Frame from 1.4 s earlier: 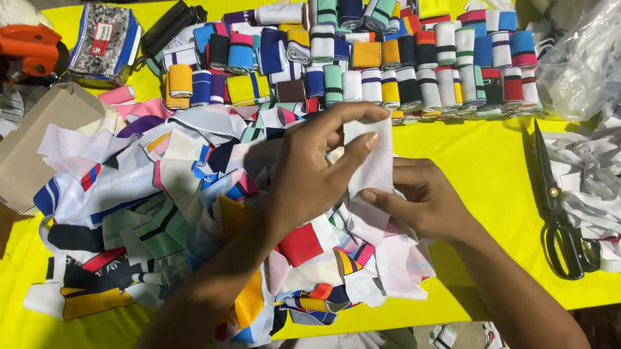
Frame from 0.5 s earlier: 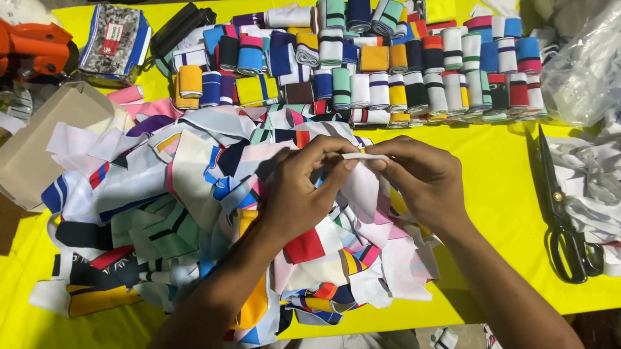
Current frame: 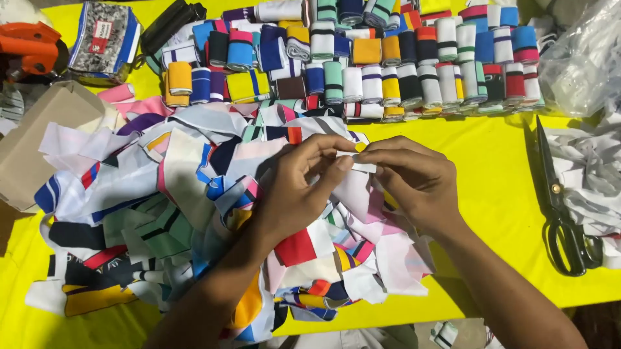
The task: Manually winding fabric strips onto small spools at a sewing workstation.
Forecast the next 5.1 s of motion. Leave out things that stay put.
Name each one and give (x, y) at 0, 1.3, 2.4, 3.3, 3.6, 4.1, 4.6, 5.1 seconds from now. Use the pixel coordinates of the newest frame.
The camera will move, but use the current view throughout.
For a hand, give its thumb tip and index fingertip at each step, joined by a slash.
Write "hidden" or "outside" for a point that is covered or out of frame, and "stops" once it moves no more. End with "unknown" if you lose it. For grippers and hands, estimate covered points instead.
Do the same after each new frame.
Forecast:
left hand: (347, 159)/(353, 148) (350, 169)/(355, 161) (347, 166)/(352, 158) (325, 161)/(349, 159) (339, 168)/(350, 146) (348, 169)/(351, 157) (349, 168)/(352, 157) (350, 172)/(357, 158)
right hand: (374, 168)/(362, 155) (371, 168)/(366, 157) (366, 170)/(369, 142) (373, 171)/(367, 161) (380, 172)/(368, 167) (367, 171)/(362, 156) stops

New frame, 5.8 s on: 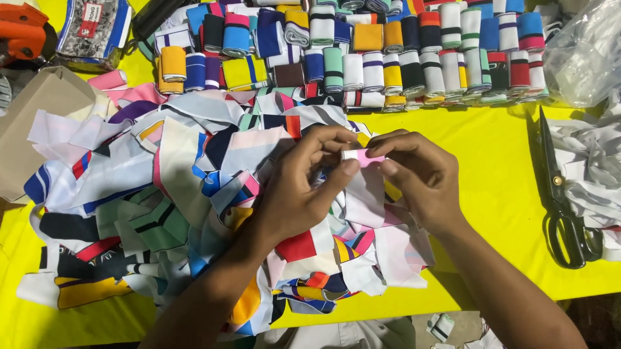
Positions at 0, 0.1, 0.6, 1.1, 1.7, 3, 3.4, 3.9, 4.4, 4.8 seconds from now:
left hand: (351, 164)/(355, 142) (353, 164)/(355, 151) (351, 163)/(355, 150) (349, 161)/(358, 151) (352, 161)/(356, 149) (336, 159)/(359, 156) (351, 162)/(360, 145) (367, 174)/(357, 138) (370, 179)/(361, 138) (355, 164)/(358, 148)
right hand: (387, 162)/(376, 151) (375, 162)/(372, 148) (374, 162)/(371, 148) (374, 158)/(372, 146) (373, 163)/(370, 150) (379, 163)/(375, 151) (376, 164)/(372, 138) (372, 167)/(371, 153) (367, 168)/(360, 154) (379, 159)/(367, 149)

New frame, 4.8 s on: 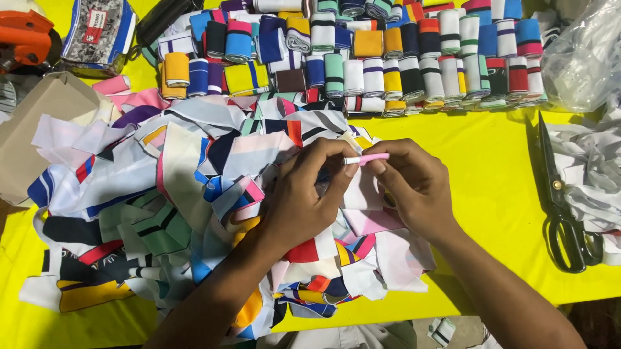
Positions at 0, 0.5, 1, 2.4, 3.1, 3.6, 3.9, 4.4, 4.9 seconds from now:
left hand: (352, 169)/(355, 153) (327, 156)/(352, 153) (350, 158)/(348, 145) (343, 162)/(348, 149) (344, 160)/(347, 150) (348, 159)/(351, 150) (344, 158)/(349, 148) (337, 159)/(347, 144) (346, 165)/(348, 145)
right hand: (376, 164)/(365, 154) (384, 167)/(375, 156) (399, 178)/(393, 162) (365, 161)/(363, 146) (366, 164)/(358, 147) (363, 164)/(360, 149) (366, 164)/(361, 147) (369, 164)/(365, 149) (373, 161)/(369, 133)

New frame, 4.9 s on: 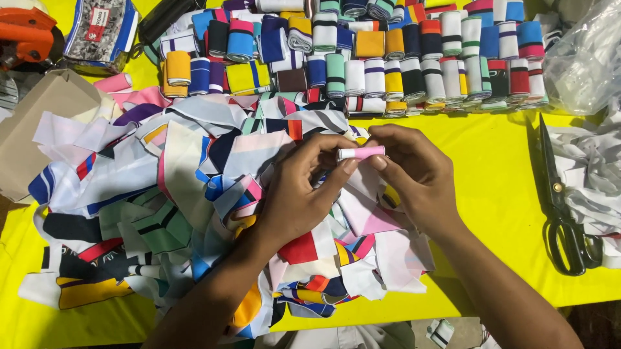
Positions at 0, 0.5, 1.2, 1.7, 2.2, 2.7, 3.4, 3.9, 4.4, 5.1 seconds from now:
pink and white fabric strip: (361, 155) (361, 159) (367, 166) (362, 160) stops
left hand: (351, 165)/(353, 145) (358, 163)/(357, 154) (344, 168)/(356, 159) (354, 162)/(355, 150) stops
right hand: (377, 161)/(374, 132) (375, 162)/(366, 149) (380, 164)/(377, 151) (377, 165)/(371, 150) (373, 162)/(367, 148) (377, 161)/(372, 147) (377, 167)/(371, 151) (372, 165)/(368, 148) (371, 165)/(364, 153) (377, 164)/(374, 147)

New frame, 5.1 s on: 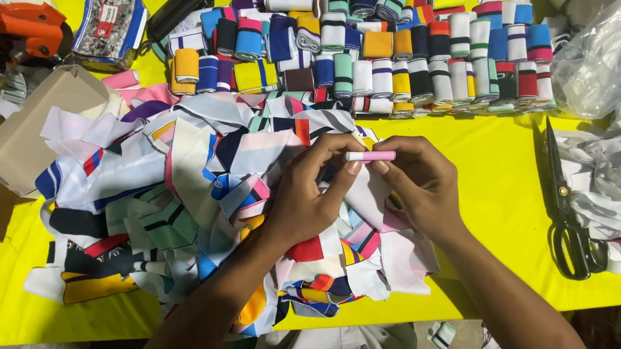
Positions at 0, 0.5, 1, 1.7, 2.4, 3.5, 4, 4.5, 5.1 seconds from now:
left hand: (353, 163)/(363, 151) (354, 164)/(359, 152) (360, 165)/(361, 148) (377, 182)/(361, 137) (359, 169)/(367, 154) (359, 166)/(361, 152) (357, 166)/(364, 153) (362, 172)/(364, 149) (359, 164)/(362, 151)
right hand: (382, 165)/(379, 147) (394, 167)/(380, 154) (377, 161)/(371, 142) (372, 174)/(364, 159) (385, 164)/(382, 146) (381, 166)/(375, 147) (379, 168)/(373, 148) (382, 172)/(380, 155) (377, 166)/(376, 147)

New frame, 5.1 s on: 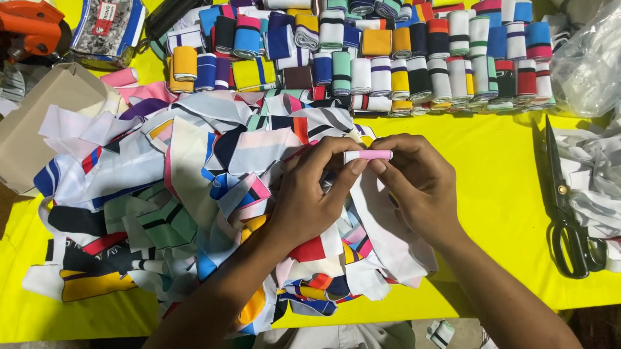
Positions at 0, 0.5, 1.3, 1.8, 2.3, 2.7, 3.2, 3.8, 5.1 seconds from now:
pink and white fabric strip: (368, 156) (369, 157) (370, 154) (368, 156) (359, 169) (368, 156) (366, 154) (368, 153) (367, 158)
left hand: (358, 163)/(361, 150) (357, 162)/(362, 149) (357, 165)/(362, 145) (361, 164)/(359, 152) (373, 180)/(360, 138) (362, 170)/(358, 152) (356, 162)/(359, 146) (357, 166)/(360, 150) (361, 169)/(361, 151)
right hand: (376, 164)/(375, 146) (376, 165)/(373, 147) (378, 163)/(375, 145) (381, 163)/(379, 141) (372, 170)/(373, 144) (379, 165)/(384, 140) (378, 162)/(378, 141) (383, 158)/(391, 119) (377, 167)/(370, 147)

